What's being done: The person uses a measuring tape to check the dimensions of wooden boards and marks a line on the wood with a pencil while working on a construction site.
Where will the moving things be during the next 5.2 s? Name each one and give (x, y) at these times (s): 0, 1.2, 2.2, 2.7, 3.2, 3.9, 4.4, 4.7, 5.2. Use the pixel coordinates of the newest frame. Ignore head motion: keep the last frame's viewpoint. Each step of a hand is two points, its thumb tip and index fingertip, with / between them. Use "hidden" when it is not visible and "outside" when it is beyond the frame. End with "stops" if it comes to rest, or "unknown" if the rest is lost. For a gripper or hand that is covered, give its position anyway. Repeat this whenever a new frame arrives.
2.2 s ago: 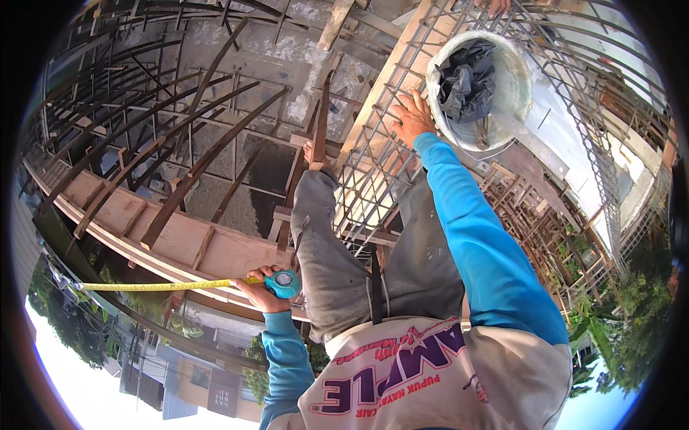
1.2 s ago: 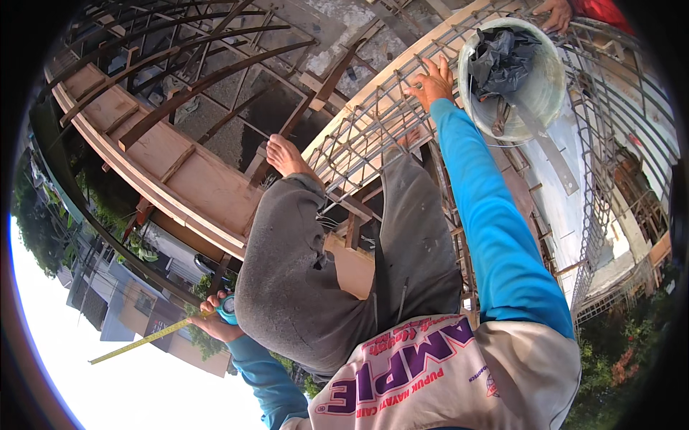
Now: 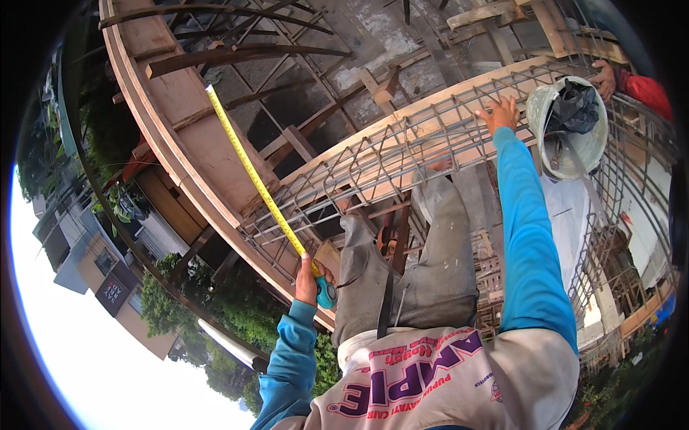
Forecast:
teal tape measure with yellow blade: (322, 291) (244, 259) (235, 226) (242, 218) (221, 256) (246, 244) (254, 223) (251, 230) (257, 209)
left hand: (301, 256)/(322, 272) (257, 240)/(258, 242) (242, 211)/(240, 218) (248, 199)/(246, 202) (214, 247)/(211, 251) (241, 229)/(240, 233) (248, 213)/(247, 216) (245, 219)/(244, 223) (258, 204)/(256, 204)
right hand: (478, 112)/(486, 106) (435, 117)/(430, 118) (465, 82)/(472, 82) (437, 100)/(447, 97) (317, 162)/(322, 154) (323, 164)/(330, 161) (328, 154)/(335, 152) (318, 152)/(322, 149) (331, 152)/(335, 148)

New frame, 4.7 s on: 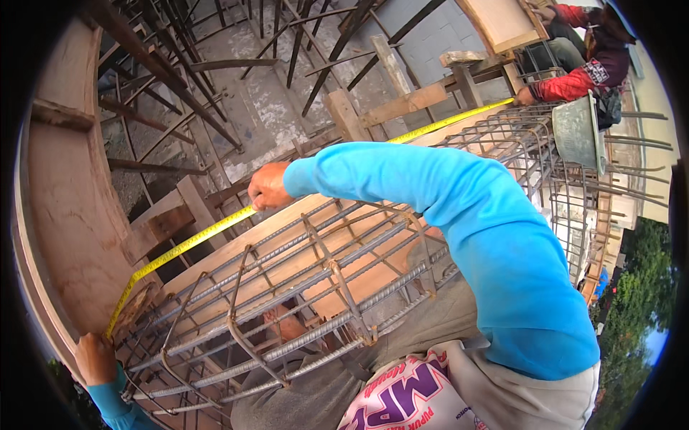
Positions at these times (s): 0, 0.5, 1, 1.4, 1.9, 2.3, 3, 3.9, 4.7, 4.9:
teal tape measure with yellow blade: (116, 371) (124, 319) (130, 309) (130, 306) (131, 306) (129, 303) (132, 300) (134, 293) stops
left hand: (101, 336)/(101, 345) (126, 309)/(123, 307) (137, 304)/(133, 299) (136, 298)/(133, 298) (139, 297)/(135, 292) (137, 294)/(133, 291) (137, 292)/(134, 289) stops
right hand: (259, 208)/(263, 204) (275, 215)/(281, 211) (278, 210)/(282, 208) (279, 213)/(284, 210) (280, 215)/(285, 212) (280, 213)/(284, 211) (279, 213)/(288, 209) stops

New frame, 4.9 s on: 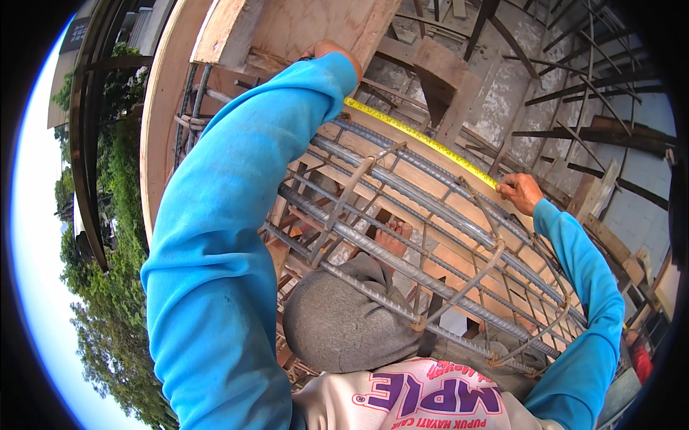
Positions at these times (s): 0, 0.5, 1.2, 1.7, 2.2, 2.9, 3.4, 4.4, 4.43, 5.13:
teal tape measure with yellow blade: (324, 75) (325, 73) (335, 64) (314, 75) (377, 107) (462, 98) hidden hidden hidden hidden
left hand: (330, 80)/(328, 75) (330, 82)/(330, 79) (336, 75)/(332, 71) (315, 74)/(311, 68) (415, 105)/(399, 103) (505, 103)/(464, 76) unknown
right hand: (502, 187)/(505, 193) (503, 187)/(505, 190) (504, 188)/(506, 192) (485, 175)/(485, 176) (484, 145)/(482, 154) (579, 228)/(569, 210) unknown

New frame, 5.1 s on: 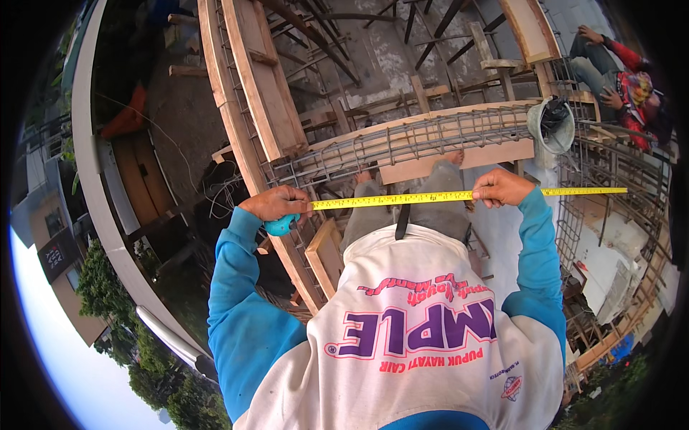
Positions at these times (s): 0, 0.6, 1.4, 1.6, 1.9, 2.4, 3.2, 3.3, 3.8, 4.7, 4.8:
teal tape measure with yellow blade: (281, 224) (272, 224) (255, 224) (264, 220) (270, 224) (263, 231) (326, 219) (355, 218) (366, 209) (478, 199) (499, 195)
left hand: (310, 208)/(309, 216) (300, 209)/(301, 216) (282, 210)/(282, 216) (288, 207)/(286, 214) (293, 210)/(291, 215) (283, 215)/(282, 221) (348, 209)/(343, 208) (376, 210)/(370, 208) (389, 207)/(383, 203) (491, 187)/(481, 194) (512, 182)/(504, 190)
right hand: (475, 194)/(479, 202) (485, 196)/(487, 202) (503, 196)/(505, 202) (499, 189)/(501, 194) (495, 191)/(497, 194) (470, 179)/(471, 178) (434, 210)/(436, 206) (420, 216)/(421, 211) (444, 239)/(443, 238) (517, 200)/(513, 184) (522, 197)/(514, 176)

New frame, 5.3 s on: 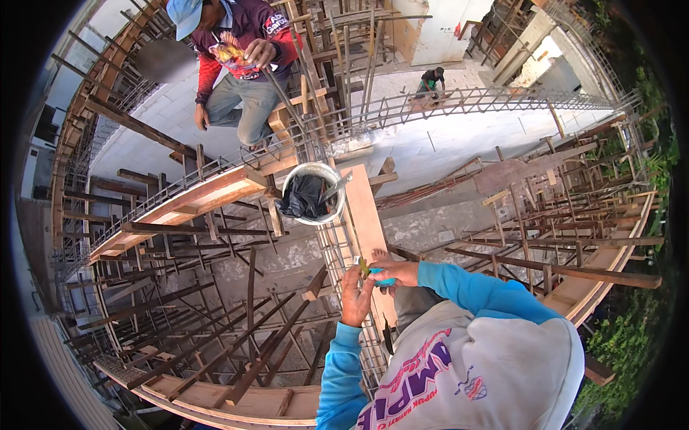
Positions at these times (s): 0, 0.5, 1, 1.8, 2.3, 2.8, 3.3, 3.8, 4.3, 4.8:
teal tape measure with yellow blade: (381, 277) (423, 254) (433, 265) (446, 296) (442, 282) (440, 279) (441, 268) (455, 233) (408, 137) (405, 167)
left hand: (373, 278)/(366, 264) (303, 245)/(301, 243) (289, 126)/(280, 129) (293, 37)/(296, 54) (292, 42)/(296, 57) (288, 43)/(292, 57) (290, 44)/(294, 58) (298, 47)/(303, 63) (305, 48)/(311, 61) (311, 51)/(318, 64)
right hand: (379, 271)/(368, 273) (415, 251)/(416, 254) (427, 268)/(437, 259) (441, 294)/(446, 295) (436, 280)/(444, 279) (433, 274)/(440, 276) (435, 266)/(443, 268) (448, 228)/(457, 230) (400, 136)/(405, 137) (400, 167)/(404, 164)

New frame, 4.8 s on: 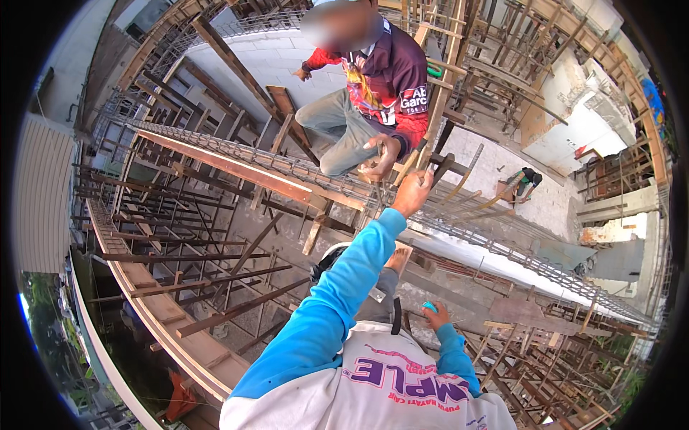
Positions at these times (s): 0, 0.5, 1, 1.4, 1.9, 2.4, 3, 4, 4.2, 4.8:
teal tape measure with yellow blade: (430, 309) (442, 282) (444, 262) (434, 264) (441, 255) (449, 263) (490, 238) (528, 183) (530, 179) (525, 152)
left hand: (433, 172)/(430, 185) (434, 179)/(428, 191) (437, 184)/(432, 197) (439, 180)/(436, 192) (441, 178)/(439, 191) (439, 179)/(438, 188) (427, 175)/(425, 192) (418, 174)/(419, 193) stops
right hand: (425, 309)/(431, 302) (437, 282)/(441, 276) (438, 265)/(442, 255) (428, 271)/(433, 256) (437, 262)/(441, 248) (443, 269)/(449, 259) (495, 229)/(493, 234) (534, 176)/(530, 178) (532, 173)/(533, 174) (517, 149)/(531, 142)

